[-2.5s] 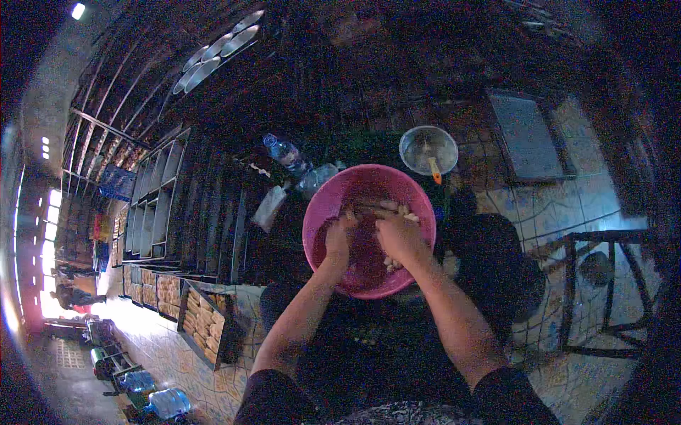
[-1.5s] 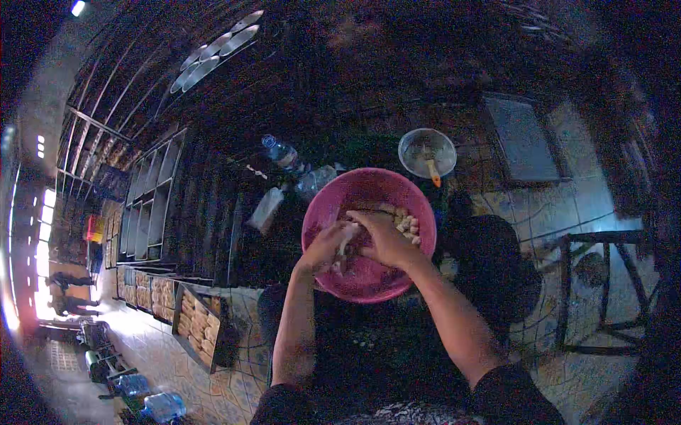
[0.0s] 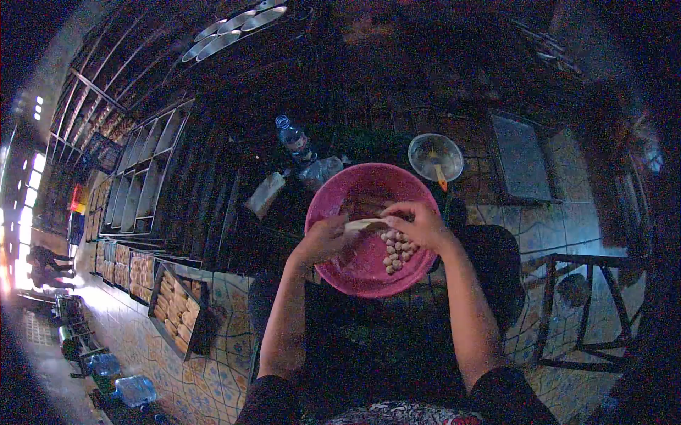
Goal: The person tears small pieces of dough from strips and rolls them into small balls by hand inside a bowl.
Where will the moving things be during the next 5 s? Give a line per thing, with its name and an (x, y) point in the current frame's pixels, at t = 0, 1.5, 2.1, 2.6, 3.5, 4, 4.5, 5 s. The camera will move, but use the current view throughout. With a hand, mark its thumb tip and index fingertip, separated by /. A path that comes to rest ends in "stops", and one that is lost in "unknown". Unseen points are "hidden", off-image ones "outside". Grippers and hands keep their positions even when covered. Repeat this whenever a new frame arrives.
long pale dough strip: (362, 224) (376, 218) (381, 221) (379, 215) (357, 227) (355, 229) (350, 231) (349, 229)
left hand: (354, 227)/(354, 227) (363, 218)/(364, 210) (369, 222)/(370, 222) (374, 243)/(371, 224) (362, 229)/(359, 209) (348, 231)/(354, 211) stops
right hand: (388, 216)/(384, 214) (391, 204)/(392, 199) (384, 198)/(384, 206) (385, 189)/(388, 182) (363, 218)/(365, 211) (363, 223)/(361, 211) (365, 223)/(364, 211) (366, 220)/(367, 212)

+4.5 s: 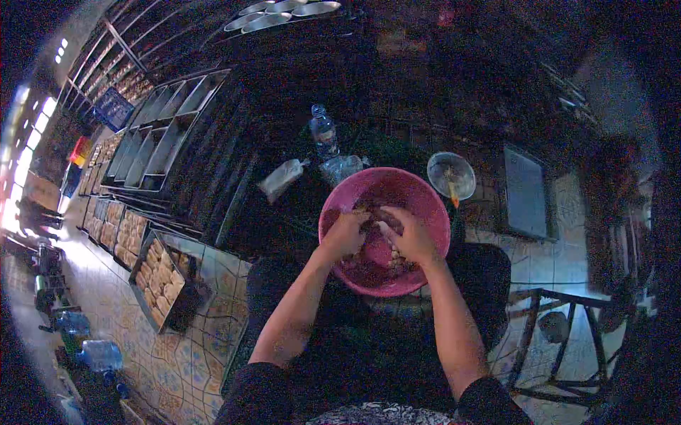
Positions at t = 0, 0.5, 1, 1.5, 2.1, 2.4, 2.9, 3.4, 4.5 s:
long pale dough strip: (367, 227) (366, 226) (370, 229) (370, 227) (357, 220) (353, 219) (356, 220) (359, 246) (368, 241)
left hand: (360, 231)/(372, 217) (366, 230)/(376, 212) (369, 231)/(376, 214) (367, 233)/(374, 218) (364, 218)/(365, 210) (362, 224)/(364, 220) (361, 207)/(360, 199) (380, 208)/(379, 209) (392, 216)/(389, 211)
right hand: (384, 222)/(384, 211) (384, 220)/(385, 213) (384, 226)/(387, 216) (383, 226)/(385, 216) (387, 224)/(384, 222) (391, 213)/(388, 203) (405, 201)/(397, 207) (389, 222)/(391, 206) (402, 217)/(410, 200)

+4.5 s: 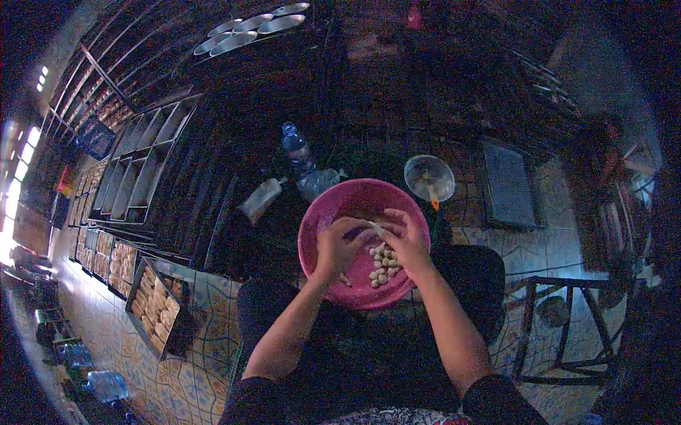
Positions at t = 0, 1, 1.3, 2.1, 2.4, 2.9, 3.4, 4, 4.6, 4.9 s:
long pale dough strip: (347, 255) (348, 258) (346, 257) (347, 261) (334, 238) stops
small dough ball: hidden hidden hidden (378, 236) (387, 248) (371, 246) (377, 248) (363, 245) (368, 253) (377, 246)
left hand: (368, 228)/(365, 223) (370, 227)/(370, 223) (373, 229)/(373, 227) (368, 230)/(376, 228) (379, 246)/(381, 239) (360, 239)/(363, 239) (375, 246)/(372, 244) (358, 241)/(368, 240) (362, 242)/(366, 248) (370, 247)/(367, 241)
right hand: (378, 228)/(386, 210) (379, 234)/(376, 220) (384, 224)/(383, 216) (385, 234)/(387, 225) (390, 248)/(393, 236) (381, 245)/(389, 229) (378, 253)/(381, 235) (369, 254)/(370, 245) (374, 256)/(373, 247) (380, 251)/(379, 240)

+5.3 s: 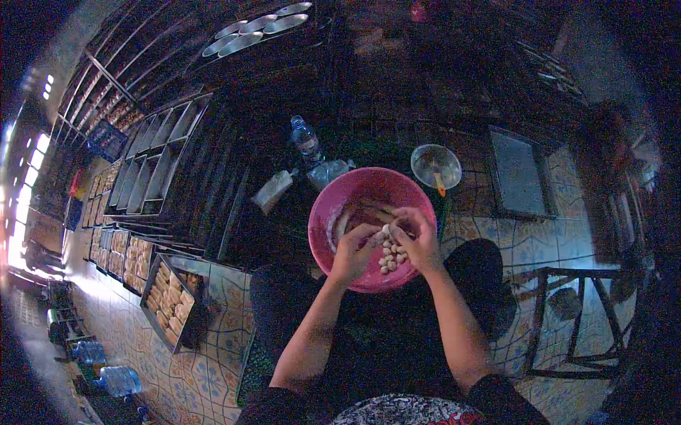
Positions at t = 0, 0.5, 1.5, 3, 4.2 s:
left hand: (381, 236)/(383, 229) (377, 237)/(374, 235) (382, 237)/(379, 235) (380, 235)/(394, 235) (349, 239)/(353, 225)
right hand: (394, 224)/(392, 214) (390, 233)/(388, 225) (383, 250)/(395, 242) (385, 242)/(390, 216) (393, 251)/(385, 242)

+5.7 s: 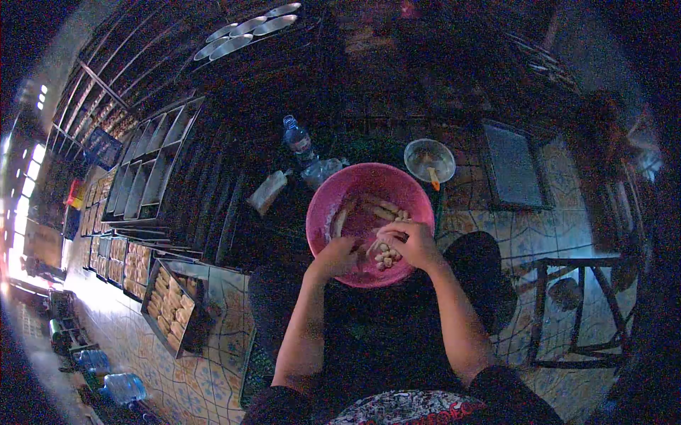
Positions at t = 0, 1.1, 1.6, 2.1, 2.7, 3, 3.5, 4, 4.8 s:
long pale dough strip: (340, 220) (340, 220) (340, 220) (340, 220) (340, 220) (344, 215) (349, 208) (347, 237) (355, 204)
short dough piece: (370, 248) (369, 241) (378, 235) (387, 223) (372, 229) (396, 216) hidden hidden hidden
left hand: (366, 249)/(359, 239) (369, 242)/(364, 237) (357, 231)/(352, 229) (350, 216)/(350, 207) (370, 223)/(369, 219) (367, 228)/(366, 218) (368, 214)/(365, 213) (360, 217)/(364, 210) (360, 196)/(365, 202)
right hand: (384, 237)/(384, 231) (377, 245)/(379, 234) (386, 241)/(388, 230) (392, 225)/(391, 219) (381, 232)/(381, 223) (399, 215)/(399, 209) (397, 220)/(400, 216) (410, 222)/(416, 216) (374, 198)/(378, 179)

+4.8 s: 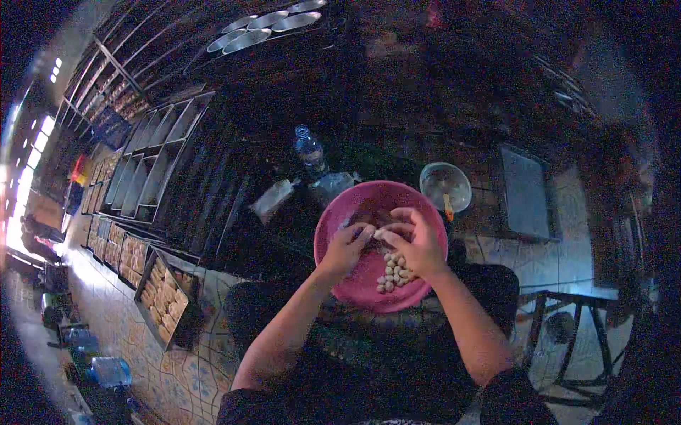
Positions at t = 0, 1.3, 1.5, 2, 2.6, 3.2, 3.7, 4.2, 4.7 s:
left hand: (372, 227)/(376, 232) (391, 235)/(385, 223) (386, 234)/(382, 225) (382, 234)/(381, 231) (386, 237)/(385, 231) (380, 231)/(383, 228) (386, 231)/(382, 219) (378, 230)/(383, 232) (366, 227)/(376, 229)
right hand: (386, 232)/(393, 211) (396, 241)/(397, 228) (396, 237)/(399, 225) (393, 239)/(395, 224) (394, 236)/(394, 225) (394, 232)/(394, 223) (393, 236)/(397, 218) (383, 247)/(387, 230) (382, 239)/(382, 227)

